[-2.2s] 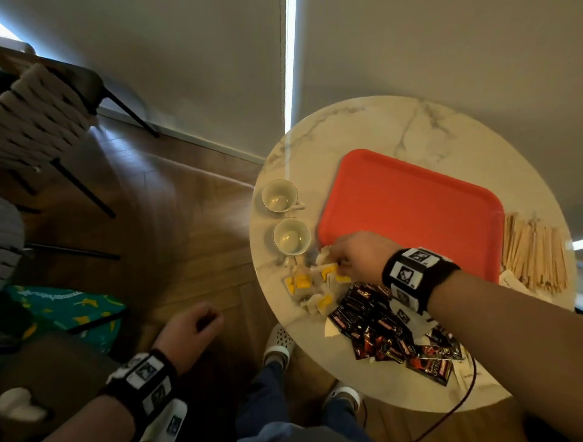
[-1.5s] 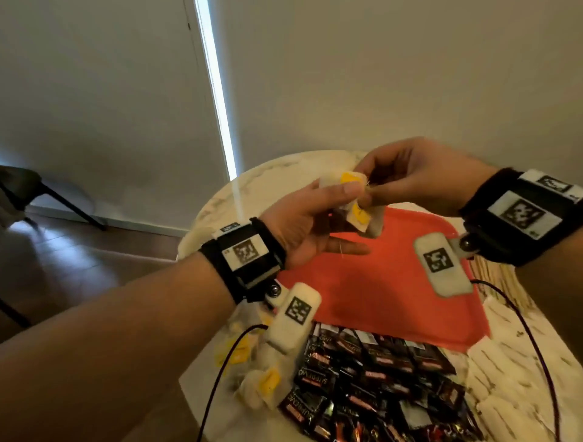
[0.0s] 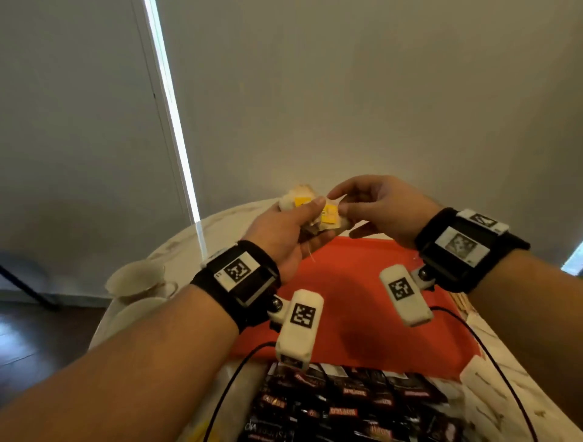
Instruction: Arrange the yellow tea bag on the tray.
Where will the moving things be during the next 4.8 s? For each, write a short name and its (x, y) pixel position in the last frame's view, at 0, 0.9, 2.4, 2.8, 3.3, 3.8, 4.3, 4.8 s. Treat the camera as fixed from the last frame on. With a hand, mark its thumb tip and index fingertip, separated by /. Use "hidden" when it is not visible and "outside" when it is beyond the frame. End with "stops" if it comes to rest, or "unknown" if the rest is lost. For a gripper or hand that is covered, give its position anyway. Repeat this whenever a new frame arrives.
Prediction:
bunch of yellow-tagged tea bags: (312, 209) (271, 232) (215, 188) (207, 191) (205, 195) (211, 198) (243, 233) (194, 203)
tea bag: hidden (345, 158) (241, 183) (256, 206) (252, 239) stops
tea bag: hidden hidden hidden hidden hidden hidden (246, 205) (276, 176)
left hand: (320, 198)/(320, 201) (273, 227)/(268, 222) (246, 205)/(235, 187) (231, 205)/(222, 197) (229, 204)/(220, 199) (227, 199)/(223, 199) (268, 229)/(264, 213) (209, 193)/(203, 185)
right hand: (338, 211)/(330, 200) (350, 167)/(343, 161) (252, 174)/(255, 176) (265, 219)/(275, 204) (256, 244)/(261, 239) (263, 241)/(262, 236) (255, 196)/(257, 197) (286, 157)/(285, 157)

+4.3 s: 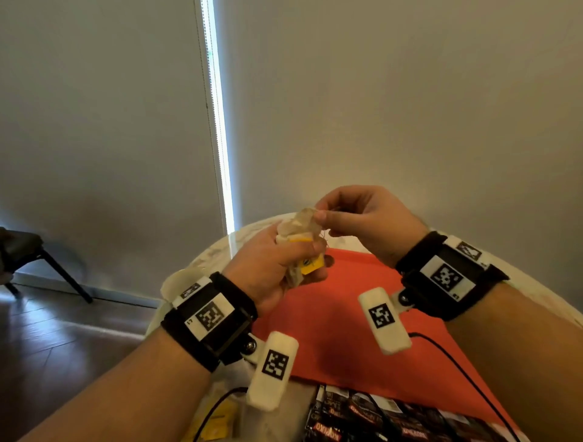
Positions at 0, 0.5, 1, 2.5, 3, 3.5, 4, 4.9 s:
bunch of yellow-tagged tea bags: (300, 250) (253, 216) (270, 204) (244, 209) (249, 216) (285, 253) (275, 263) (261, 224)
tea bag: (305, 221) (338, 195) (303, 207) (289, 257) (292, 261) hidden hidden (289, 260)
tea bag: hidden hidden hidden hidden hidden (281, 230) (327, 208) (297, 241)
left hand: (327, 248)/(321, 231) (268, 207)/(263, 199) (295, 194)/(290, 193) (266, 200)/(259, 201) (269, 202)/(263, 205) (308, 264)/(309, 236) (294, 255)/(291, 239) (277, 199)/(273, 203)
right hand: (316, 213)/(316, 214) (350, 176)/(350, 177) (318, 232)/(315, 217) (289, 260)/(291, 257) (299, 254)/(301, 255) (287, 227)/(292, 224) (330, 189)/(333, 188) (305, 254)/(310, 242)

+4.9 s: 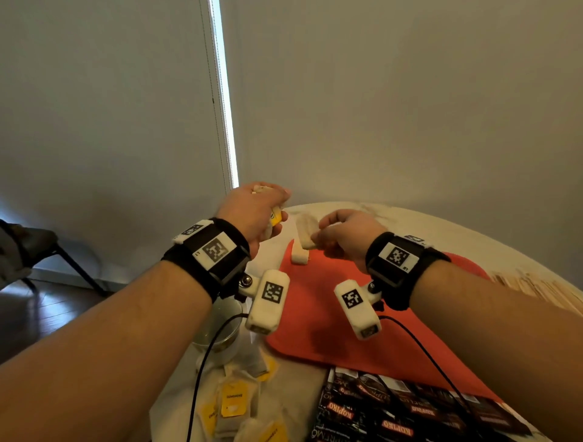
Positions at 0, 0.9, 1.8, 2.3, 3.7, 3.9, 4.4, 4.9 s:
bunch of yellow-tagged tea bags: (271, 214) (264, 220) (294, 258) (277, 253) (255, 214) (252, 216) (252, 221) (261, 219)
tea bag: (307, 231) (298, 263) stops
tea bag: hidden hidden (315, 239) (319, 209) (297, 257) (296, 269) (293, 272) (294, 274)
left hand: (287, 190)/(283, 194) (277, 198)/(274, 199) (302, 255)/(322, 241) (286, 248)/(302, 239) (279, 193)/(273, 202) (276, 196)/(270, 204) (274, 201)/(271, 206) (275, 189)/(283, 203)
right hand: (314, 244)/(320, 232) (312, 264)/(311, 261) (318, 229)/(319, 228) (330, 214)/(331, 209) (309, 264)/(312, 257) (306, 280)/(307, 277) (308, 278)/(305, 280) (311, 256)/(305, 258)

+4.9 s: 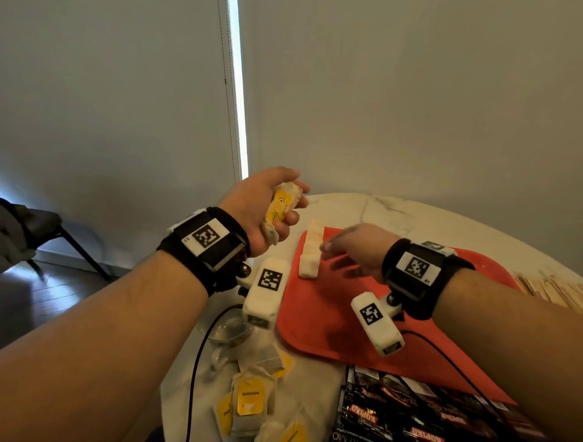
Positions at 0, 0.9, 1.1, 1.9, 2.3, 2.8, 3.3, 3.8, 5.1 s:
bunch of yellow-tagged tea bags: (280, 208) (320, 268) (306, 277) (295, 247) (292, 240) (273, 219) (275, 229) (267, 219) (288, 215)
yellow-tagged tea bag: hidden (350, 255) (348, 247) (340, 218) (340, 194) (332, 215) (320, 201) (310, 277) (309, 275)
left hand: (296, 176)/(303, 192) (346, 266)/(362, 227) (341, 276)/(356, 232) (332, 199)/(324, 219) (316, 197)/(310, 213) (319, 185)/(308, 194) (311, 201)/(308, 201) (288, 194)/(282, 201) (291, 210)/(295, 209)
right hand: (328, 249)/(322, 250) (334, 232)/(330, 233) (323, 244)/(320, 245) (341, 199)/(333, 204) (341, 203)/(346, 196) (341, 213)/(331, 204) (324, 218)/(330, 212) (315, 287)/(322, 279) (341, 225)/(340, 219)

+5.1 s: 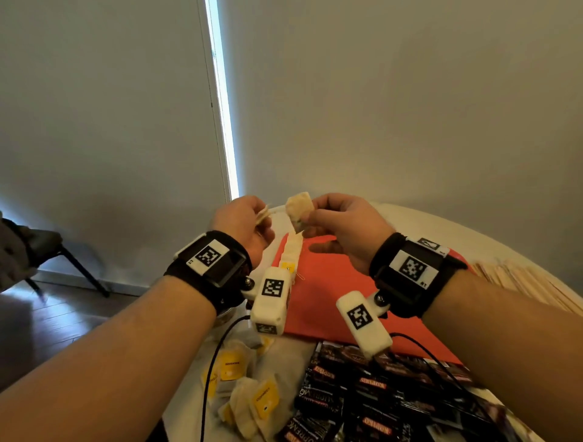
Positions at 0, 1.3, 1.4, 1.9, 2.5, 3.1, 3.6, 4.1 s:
bunch of yellow-tagged tea bags: (262, 215) (261, 211) (255, 210) (242, 212) (265, 227) (275, 254) hidden hidden
yellow-tagged tea bag: (300, 211) (286, 226) (289, 240) (284, 280) stops
yellow-tagged tea bag: hidden hidden hidden hidden hidden (305, 228) (299, 231) (284, 224)
left hand: (264, 210)/(267, 209) (279, 211)/(277, 214) (270, 206)/(267, 210) (255, 203)/(250, 205) (261, 232)/(268, 220) (277, 246)/(280, 226) (313, 238)/(302, 235) (285, 232)/(285, 233)
right hand: (303, 220)/(303, 215) (291, 238)/(292, 232) (295, 253)/(296, 245) (286, 287)/(295, 280) (289, 248)/(294, 253) (320, 225)/(320, 222) (301, 221)/(298, 221) (293, 240)/(301, 221)

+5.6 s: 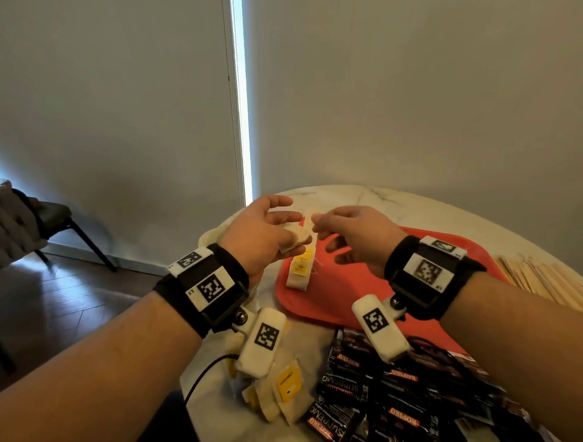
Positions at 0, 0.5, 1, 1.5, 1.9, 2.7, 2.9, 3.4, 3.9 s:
bunch of yellow-tagged tea bags: (295, 237) (289, 247) hidden hidden hidden hidden hidden hidden hidden
tea bag: hidden (314, 226) (314, 207) (306, 267) (295, 290) stops
tea bag: hidden hidden hidden hidden (264, 231) (293, 238) (307, 235) (322, 234) (323, 225)
left hand: (292, 243)/(294, 205) (291, 243)/(312, 223) (306, 200)/(307, 203) (275, 217)/(280, 208) (266, 224)/(274, 211) (279, 249)/(288, 221) (306, 242)/(299, 219) (311, 227)/(314, 213) (323, 199)/(319, 183)
right hand: (312, 218)/(315, 230) (318, 214)/(323, 215) (318, 194)/(320, 188) (316, 281)/(323, 264) (304, 295)/(306, 287) (318, 239)/(319, 237) (312, 232)/(311, 221) (336, 238)/(338, 230) (328, 219)/(331, 221)

